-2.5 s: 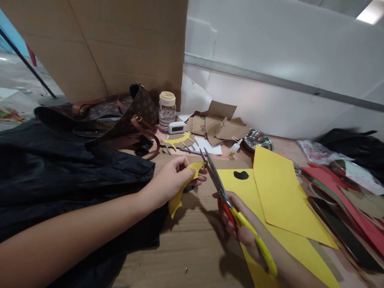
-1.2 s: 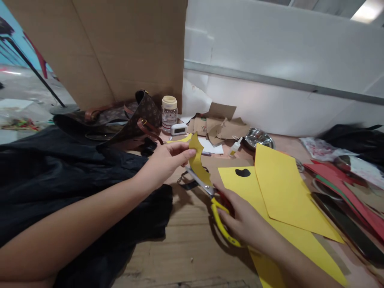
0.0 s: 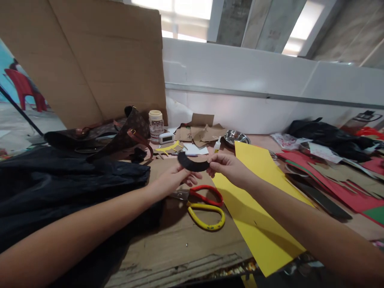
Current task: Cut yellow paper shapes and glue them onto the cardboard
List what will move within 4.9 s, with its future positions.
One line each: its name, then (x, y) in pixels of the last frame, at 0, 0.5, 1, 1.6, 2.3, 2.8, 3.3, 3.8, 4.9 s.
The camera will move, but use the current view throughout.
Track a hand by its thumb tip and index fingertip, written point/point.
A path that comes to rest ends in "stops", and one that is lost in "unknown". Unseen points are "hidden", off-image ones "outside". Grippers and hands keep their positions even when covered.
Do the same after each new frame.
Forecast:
curved yellow paper cutout with black backing: (193, 165) (204, 182) (200, 170) (192, 167) (196, 166) (195, 168) (195, 167) (196, 166) (193, 169)
left hand: (204, 172)/(201, 175) (200, 179)/(198, 174) (191, 164)/(182, 166) (187, 160)/(187, 159) (191, 173)/(189, 179) (191, 173)/(190, 178) (192, 175)/(190, 179) (192, 173)/(188, 178) (192, 175)/(192, 175)
right hand: (207, 164)/(207, 166) (192, 166)/(193, 170) (204, 151)/(192, 159) (198, 161)/(200, 154) (189, 171)/(189, 170) (192, 162)/(194, 172) (191, 167)/(191, 169) (192, 165)/(193, 169) (191, 169)/(191, 169)

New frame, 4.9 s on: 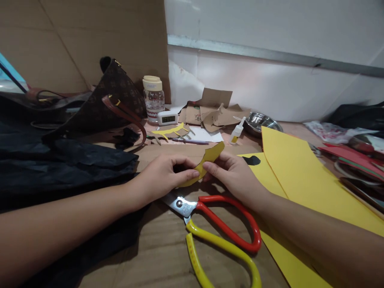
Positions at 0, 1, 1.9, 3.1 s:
curved yellow paper cutout with black backing: (204, 164) (201, 163) (200, 157) (192, 150)
left hand: (201, 173)/(200, 173) (200, 172)/(197, 178) (200, 170)/(200, 177) (200, 165)/(200, 168)
right hand: (200, 163)/(199, 164) (200, 162)/(199, 169) (201, 161)/(203, 172) (216, 221)/(205, 207)

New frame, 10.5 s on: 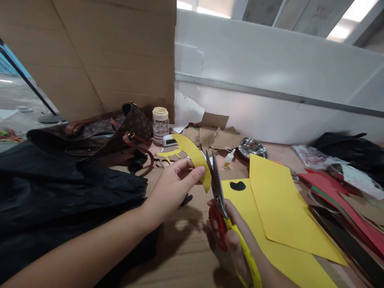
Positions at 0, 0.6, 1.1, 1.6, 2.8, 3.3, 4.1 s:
scissors with red and yellow handles: hidden (226, 220) (226, 221) hidden (192, 236) (198, 238) (198, 238)
curved yellow paper cutout with black backing: (196, 155) (185, 153) (179, 152) (191, 162) (199, 167) (225, 195) (216, 209)
left hand: (212, 167)/(206, 171) (208, 167)/(204, 168) (209, 170)/(205, 167) (207, 166)/(207, 168) (216, 179)/(212, 190) (225, 221)/(219, 223) (215, 213)/(218, 207)

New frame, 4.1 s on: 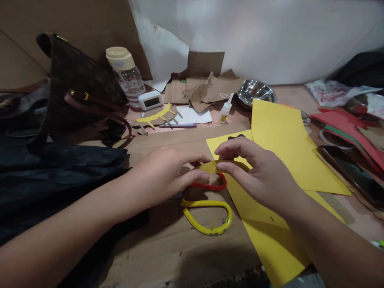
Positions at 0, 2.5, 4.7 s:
scissors with red and yellow handles: (193, 198) (230, 179) (228, 180)
curved yellow paper cutout with black backing: (209, 167) (171, 94) (169, 92)
left hand: (208, 173)/(212, 164) (174, 110)/(170, 123) (186, 117)/(175, 119)
right hand: (220, 161)/(214, 157) (205, 200)/(203, 164) (209, 206)/(201, 160)

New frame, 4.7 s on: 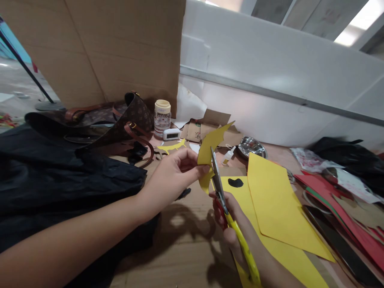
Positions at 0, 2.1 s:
right hand: (215, 233)/(207, 194) (201, 238)/(204, 201)

